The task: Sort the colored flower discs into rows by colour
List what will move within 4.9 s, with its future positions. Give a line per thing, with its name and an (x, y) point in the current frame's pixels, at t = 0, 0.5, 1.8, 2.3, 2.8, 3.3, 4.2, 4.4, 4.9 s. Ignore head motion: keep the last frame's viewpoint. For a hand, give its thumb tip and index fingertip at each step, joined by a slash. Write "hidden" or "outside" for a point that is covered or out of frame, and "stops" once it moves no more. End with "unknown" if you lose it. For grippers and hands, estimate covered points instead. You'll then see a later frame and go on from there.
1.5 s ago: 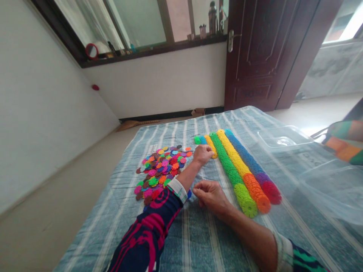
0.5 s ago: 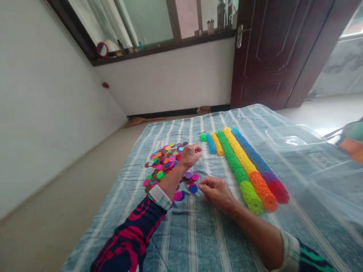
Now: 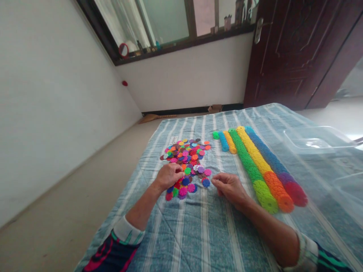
green flower disc: (188, 171) (190, 170) (213, 135) (215, 135) (217, 136) hidden hidden hidden hidden
green flower disc: (175, 192) (175, 192) (175, 192) (175, 192) (175, 192) (175, 192) (175, 188) (180, 180) (197, 160)
left hand: (184, 173)/(182, 175) (188, 173)/(188, 171) (212, 138)/(213, 138) (212, 136)/(214, 135) (201, 151)/(202, 152) (173, 193)/(176, 192) (173, 189)/(172, 189) (179, 182)/(179, 180) (196, 159)/(196, 159)

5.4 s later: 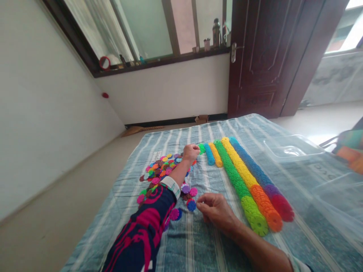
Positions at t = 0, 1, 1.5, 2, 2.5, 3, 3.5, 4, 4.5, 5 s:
left hand: (199, 152)/(201, 151) (198, 152)/(199, 150) (198, 153)/(200, 150) (198, 152)/(199, 150) (198, 152)/(200, 150) (185, 161)/(186, 162) (150, 189)/(152, 190) (161, 196)/(159, 193) (156, 192)/(158, 193) (188, 161)/(187, 165)

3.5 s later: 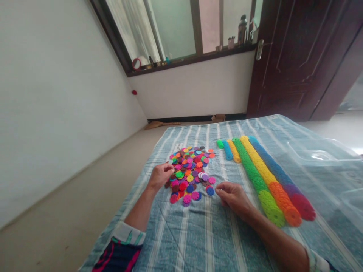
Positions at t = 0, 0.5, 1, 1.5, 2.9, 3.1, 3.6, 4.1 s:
green flower disc: (179, 175) (179, 175) (179, 173) hidden (219, 143) (219, 143) (220, 145) hidden
left hand: (174, 170)/(175, 172) (182, 178)/(180, 176) (178, 174)/(180, 175) (207, 152)/(205, 155) (218, 146)/(217, 143) (219, 146)/(217, 144) (210, 146)/(209, 145) (182, 173)/(182, 176)

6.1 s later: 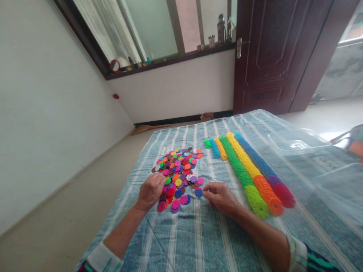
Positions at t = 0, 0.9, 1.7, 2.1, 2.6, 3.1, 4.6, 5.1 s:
left hand: (165, 179)/(166, 183) (220, 154)/(221, 158) (224, 159)/(222, 158) (224, 157)/(223, 156) (224, 156)/(222, 155) (220, 157)/(219, 155) (168, 186)/(168, 186) (165, 182)/(167, 185)

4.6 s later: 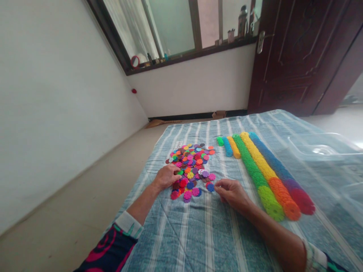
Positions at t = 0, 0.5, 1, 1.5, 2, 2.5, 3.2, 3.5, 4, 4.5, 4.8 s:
green flower disc: (181, 172) (179, 171) (181, 172) (198, 154) (220, 139) (220, 140) (221, 140) (221, 142) (221, 142) hidden hidden
left hand: (180, 176)/(180, 176) (177, 172)/(179, 175) (179, 172)/(180, 175) (196, 155)/(198, 156) (217, 142)/(219, 143) (218, 142)/(219, 141) (219, 144)/(218, 143) (215, 144)/(216, 143) (190, 165)/(191, 167) (188, 176)/(192, 172) (189, 178)/(191, 176)

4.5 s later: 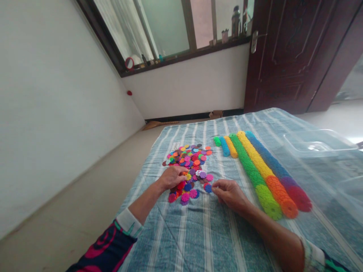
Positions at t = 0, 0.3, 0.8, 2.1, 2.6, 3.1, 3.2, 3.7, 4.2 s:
yellow flower disc: (188, 177) (188, 177) (186, 176) (233, 152) (234, 153) (234, 154) (234, 154) hidden hidden
left hand: (186, 178)/(189, 174) (187, 180)/(188, 178) (185, 179)/(186, 177) (231, 154)/(231, 153) (233, 156)/(231, 155) (220, 155)/(219, 156) (210, 157)/(209, 158) (177, 177)/(177, 179) (176, 175)/(178, 178)

